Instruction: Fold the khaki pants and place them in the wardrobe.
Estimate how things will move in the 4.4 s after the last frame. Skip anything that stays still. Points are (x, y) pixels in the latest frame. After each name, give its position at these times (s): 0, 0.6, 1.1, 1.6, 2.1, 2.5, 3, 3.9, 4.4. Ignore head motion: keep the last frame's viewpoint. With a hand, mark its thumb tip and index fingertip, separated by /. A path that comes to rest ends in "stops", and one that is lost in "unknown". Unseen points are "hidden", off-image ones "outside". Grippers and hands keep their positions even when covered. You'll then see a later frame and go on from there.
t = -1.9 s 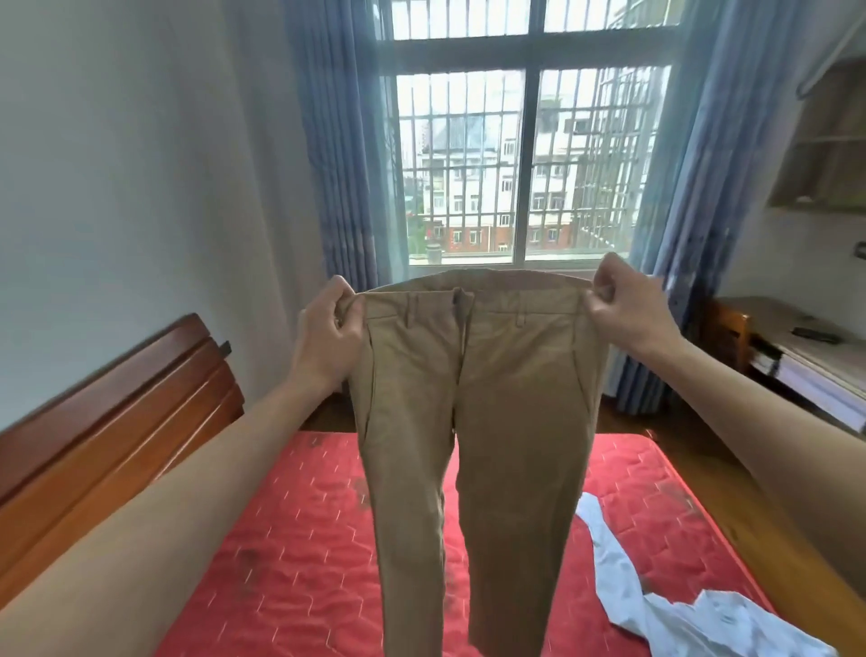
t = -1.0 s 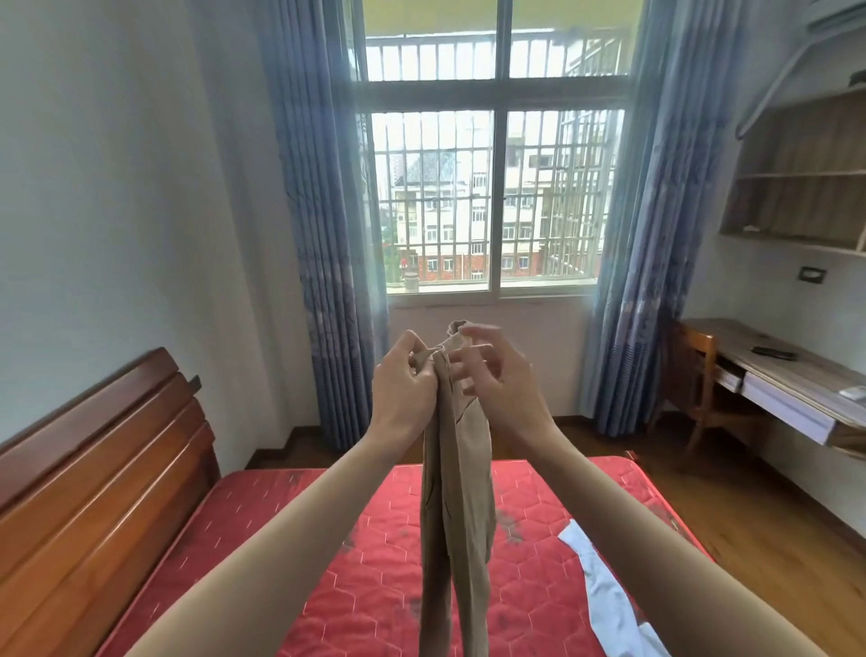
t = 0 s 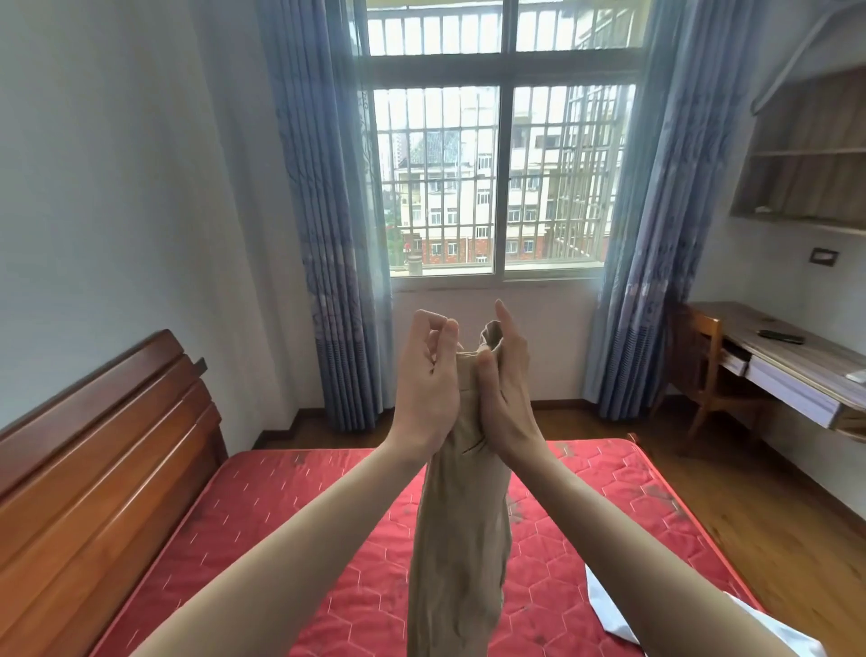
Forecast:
khaki pants: (461, 515) (446, 516) (475, 520) (467, 589) (424, 480) (428, 328) (457, 482) outside outside
left hand: (451, 323)/(454, 342) (446, 326)/(418, 349) (480, 385)/(435, 397) (431, 529)/(425, 512) (402, 383)/(399, 382) (400, 222)/(407, 233) (430, 491)/(441, 489) outside outside
right hand: (485, 348)/(500, 309) (519, 320)/(530, 368) (513, 372)/(529, 377) (524, 533)/(530, 521) (465, 373)/(468, 379) (495, 236)/(496, 252) (522, 505)/(514, 502) outside outside

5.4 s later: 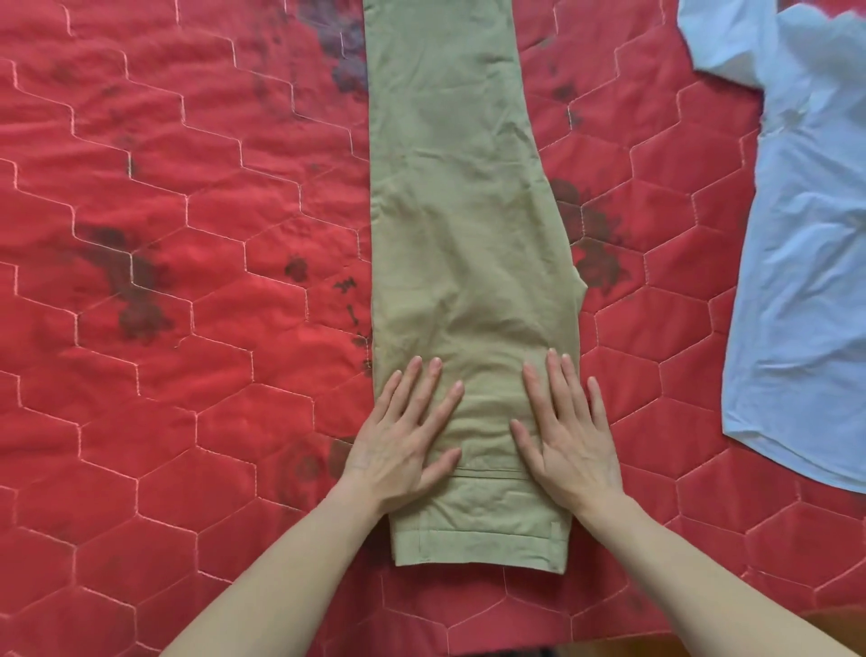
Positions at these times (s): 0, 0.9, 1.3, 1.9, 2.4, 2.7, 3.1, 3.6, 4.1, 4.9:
khaki pants: (471, 264) (470, 280) (470, 280) (469, 272) (462, 237) (463, 232) (460, 225) (462, 210) (461, 211) (461, 202)
left hand: (456, 442)/(453, 381) (448, 501)/(446, 437) (361, 467)/(413, 440) (404, 475)/(432, 414) (398, 372)/(378, 406) (399, 322)/(381, 375) (414, 334)/(389, 317) (475, 350)/(463, 290) (469, 355)/(459, 293) (395, 399)/(438, 331)
right hand: (520, 418)/(537, 364) (496, 492)/(484, 437) (594, 475)/(525, 447) (544, 446)/(515, 422) (535, 351)/(537, 367) (530, 314)/(544, 353) (556, 315)/(558, 359) (483, 338)/(487, 287) (487, 351)/(486, 293) (553, 379)/(525, 333)

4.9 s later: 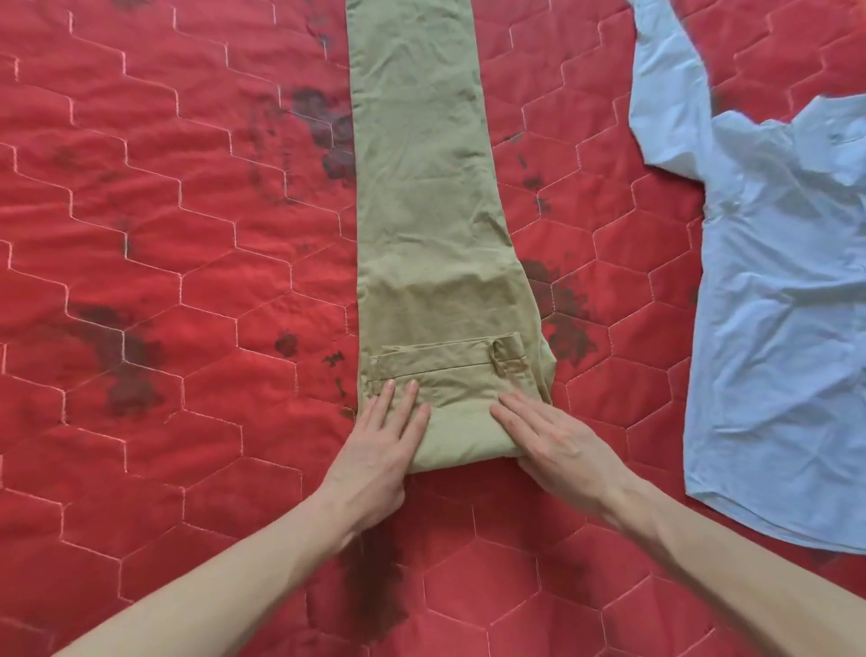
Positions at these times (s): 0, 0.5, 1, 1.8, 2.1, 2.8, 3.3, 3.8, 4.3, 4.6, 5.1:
khaki pants: (441, 284) (438, 276) (432, 259) (431, 257) (431, 261) (433, 258) (435, 277) (440, 304) (431, 291) stops
left hand: (380, 472)/(422, 403) (372, 400)/(379, 389) (374, 300)/(374, 297) (353, 288)/(328, 258) (388, 296)/(369, 252) (390, 369)/(406, 308) (394, 365)/(413, 339) (369, 335)/(373, 336) (346, 285)/(347, 303) (351, 281)/(347, 299) (435, 360)/(417, 303)
right hand: (528, 449)/(502, 407) (531, 394)/(537, 369) (512, 281)/(512, 286) (488, 310)/(499, 269) (473, 322)/(499, 276) (489, 371)/(490, 285) (519, 355)/(519, 331) (548, 292)/(540, 305) (525, 239)/(517, 262) (520, 252)/(519, 261) (471, 310)/(474, 268)

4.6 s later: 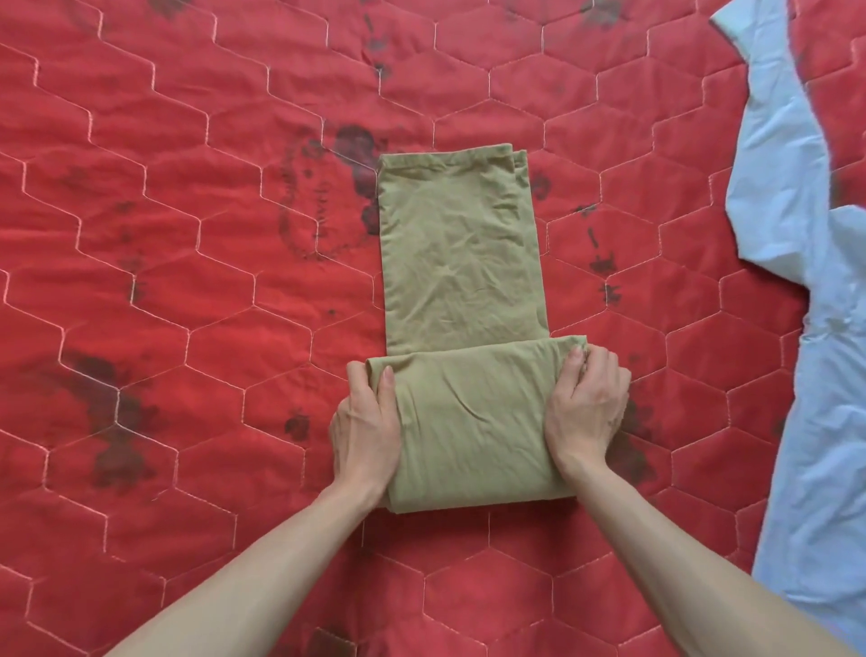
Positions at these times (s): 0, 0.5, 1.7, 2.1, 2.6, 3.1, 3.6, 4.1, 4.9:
khaki pants: (471, 386) (475, 382) (483, 493) (465, 418) (460, 363) (458, 361) (460, 367) (459, 374) hidden
left hand: (380, 370)/(372, 390) (467, 474)/(453, 399) (400, 503)/(398, 438) (394, 407)/(351, 336) (389, 305)/(371, 282) (434, 350)/(368, 299) (405, 351)/(337, 336) (409, 347)/(393, 366) unknown
right hand: (581, 353)/(577, 358) (517, 421)/(525, 368) (577, 529)/(597, 483) (557, 367)/(555, 381) (546, 288)/(536, 309) (458, 346)/(472, 297) (517, 337)/(562, 299) (493, 320)/(509, 316) unknown

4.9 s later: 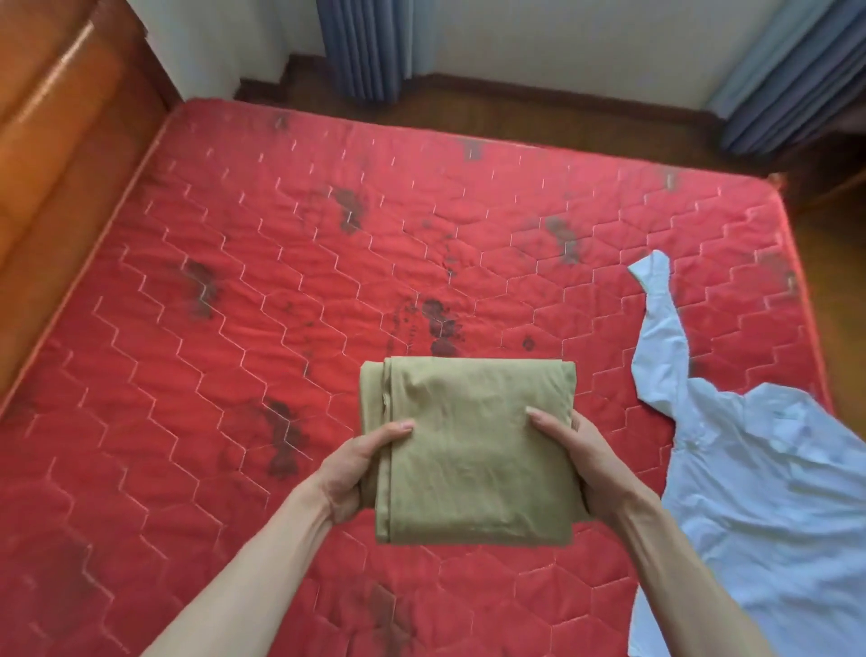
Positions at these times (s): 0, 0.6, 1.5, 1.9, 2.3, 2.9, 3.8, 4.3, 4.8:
khaki pants: (471, 451) (550, 653) hidden hidden hidden hidden hidden hidden hidden
left hand: (420, 434)/(428, 444) outside/(403, 585) unknown
right hand: (523, 415)/(518, 410) (646, 605)/(613, 529) unknown

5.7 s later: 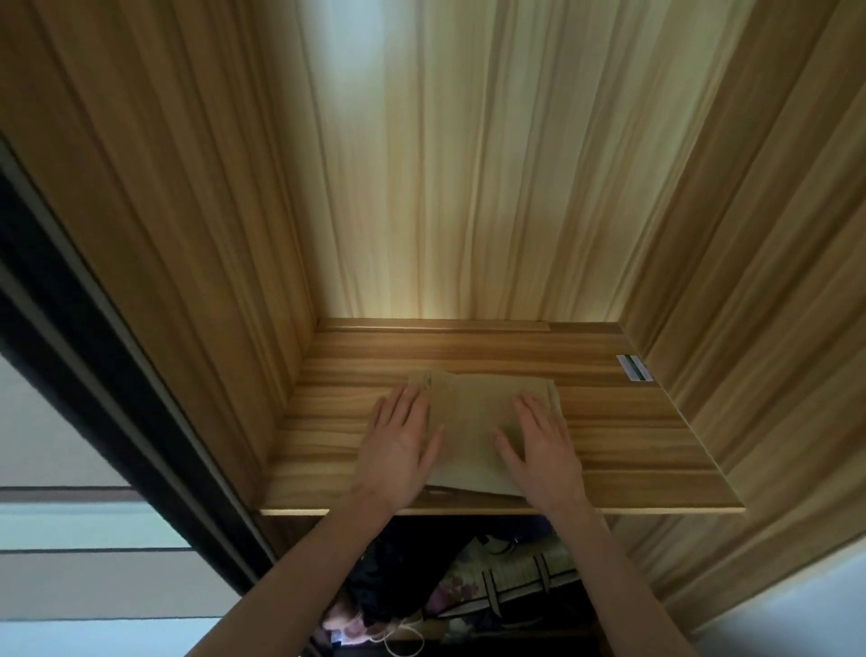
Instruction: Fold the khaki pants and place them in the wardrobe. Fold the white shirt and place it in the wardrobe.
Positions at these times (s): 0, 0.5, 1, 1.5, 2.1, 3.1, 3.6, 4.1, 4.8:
khaki pants: (480, 431) (464, 483) (464, 483) hidden hidden hidden hidden hidden hidden
left hand: (439, 426)/(423, 392) (224, 562)/(200, 516) unknown
right hand: (497, 431)/(517, 396) (329, 527)/(364, 458) outside unknown

